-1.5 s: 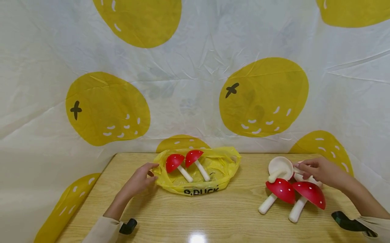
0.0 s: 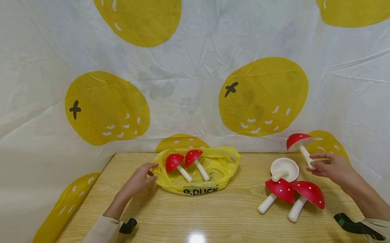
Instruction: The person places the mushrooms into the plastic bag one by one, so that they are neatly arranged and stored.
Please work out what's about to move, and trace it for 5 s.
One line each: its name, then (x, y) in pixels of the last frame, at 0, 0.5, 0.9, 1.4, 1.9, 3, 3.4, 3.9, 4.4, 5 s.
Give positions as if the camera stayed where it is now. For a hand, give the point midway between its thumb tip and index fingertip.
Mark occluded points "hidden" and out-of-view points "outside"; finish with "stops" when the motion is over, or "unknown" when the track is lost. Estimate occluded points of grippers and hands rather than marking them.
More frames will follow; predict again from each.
small red-capped toy mushroom: (302, 146) (296, 142) (283, 141) (260, 140) (247, 140) (215, 151) (213, 153) (214, 154) (213, 158) (212, 160)
right hand: (318, 160) (306, 161) (294, 158) (273, 157) (256, 155) (225, 163) (223, 166) (222, 170) stops

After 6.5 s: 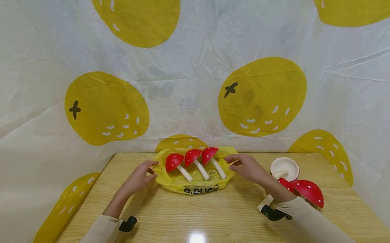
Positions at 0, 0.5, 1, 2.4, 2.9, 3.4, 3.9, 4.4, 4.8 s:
medium red-capped toy mushroom: (283, 171) (283, 171) (283, 171) (280, 169) (279, 168) (275, 159) (264, 151) (247, 147) (234, 148)
right hand: (231, 164) (244, 164) (261, 163) (284, 173) (283, 172) (278, 163) (267, 157) (252, 156) (244, 158)

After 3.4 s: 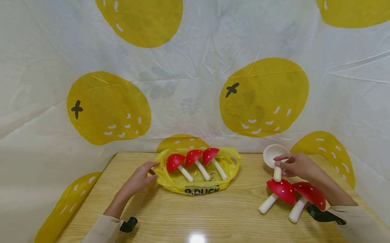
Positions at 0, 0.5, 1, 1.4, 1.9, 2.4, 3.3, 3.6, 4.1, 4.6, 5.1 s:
medium red-capped toy mushroom: (277, 161) (266, 152) (248, 148) (236, 148) (230, 152) (228, 157) (221, 157) (225, 154) (215, 153) (201, 153) (193, 154)
right hand: (280, 164) (269, 158) (254, 157) (245, 159) (238, 161) (237, 165) (236, 166) (233, 164) (220, 164) (205, 163) (194, 166)

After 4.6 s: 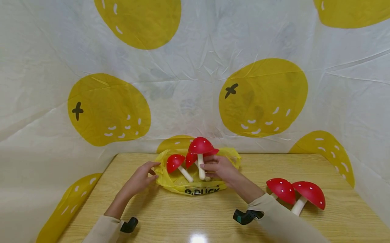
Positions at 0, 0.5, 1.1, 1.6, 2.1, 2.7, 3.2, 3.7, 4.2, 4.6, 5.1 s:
medium red-capped toy mushroom: (200, 153) (192, 154) (183, 156) (181, 157) (180, 160) (176, 159) stops
right hand: (205, 163) (193, 166) (184, 169) (181, 169) (179, 173) (176, 173) (177, 175) (178, 179) (187, 182) (198, 182) (213, 181)

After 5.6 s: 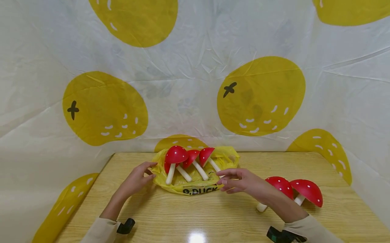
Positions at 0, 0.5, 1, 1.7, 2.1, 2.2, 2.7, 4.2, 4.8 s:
larger red-capped toy mushroom: (278, 187) (278, 187) (278, 187) (278, 187) (278, 187) (275, 192) (273, 191) (260, 168) (239, 156)
right hand: (224, 180) (236, 180) (251, 183) (265, 194) (271, 204) (271, 205) (267, 208) (260, 176) (239, 167)

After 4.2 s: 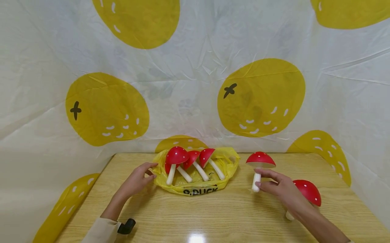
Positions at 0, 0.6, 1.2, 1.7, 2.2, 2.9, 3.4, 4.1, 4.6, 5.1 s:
larger red-capped toy mushroom: (260, 167) (239, 155) (212, 151) (198, 154) (195, 154) (193, 159) (192, 159) (192, 162) (191, 161) (195, 158)
right hand: (260, 177) (239, 168) (212, 165) (198, 167) (193, 165) (189, 173) (191, 178) (197, 183) (199, 181) (204, 173)

